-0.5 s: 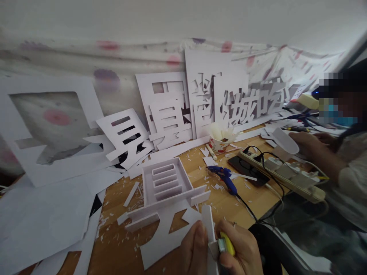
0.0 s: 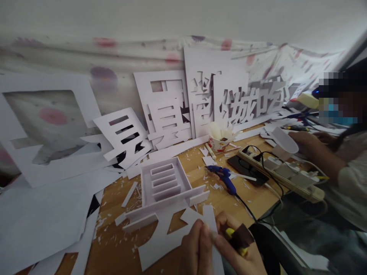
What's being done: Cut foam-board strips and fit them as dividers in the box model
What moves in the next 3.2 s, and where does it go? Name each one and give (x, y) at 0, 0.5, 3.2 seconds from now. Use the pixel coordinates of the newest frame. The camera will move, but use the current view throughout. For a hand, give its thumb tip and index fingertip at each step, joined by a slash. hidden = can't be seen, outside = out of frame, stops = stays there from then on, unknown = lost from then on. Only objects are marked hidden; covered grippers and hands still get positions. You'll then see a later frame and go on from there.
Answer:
white foam-board strip: (213, 237) (208, 227) (215, 237)
yellow and black utility knife: (239, 240) (228, 229) (240, 212)
right hand: (218, 231)/(217, 239) (206, 217)/(214, 237) (220, 201)/(218, 218)

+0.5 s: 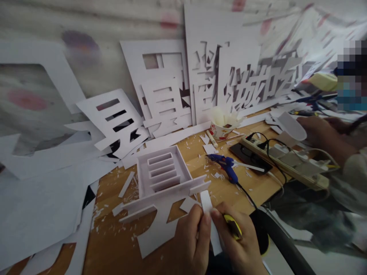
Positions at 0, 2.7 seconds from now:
white foam-board strip: (210, 222) (217, 233)
yellow and black utility knife: (232, 227) (247, 208)
left hand: (206, 215)/(211, 220) (207, 217)/(215, 233)
right hand: (209, 214)/(216, 234) (225, 197)/(221, 213)

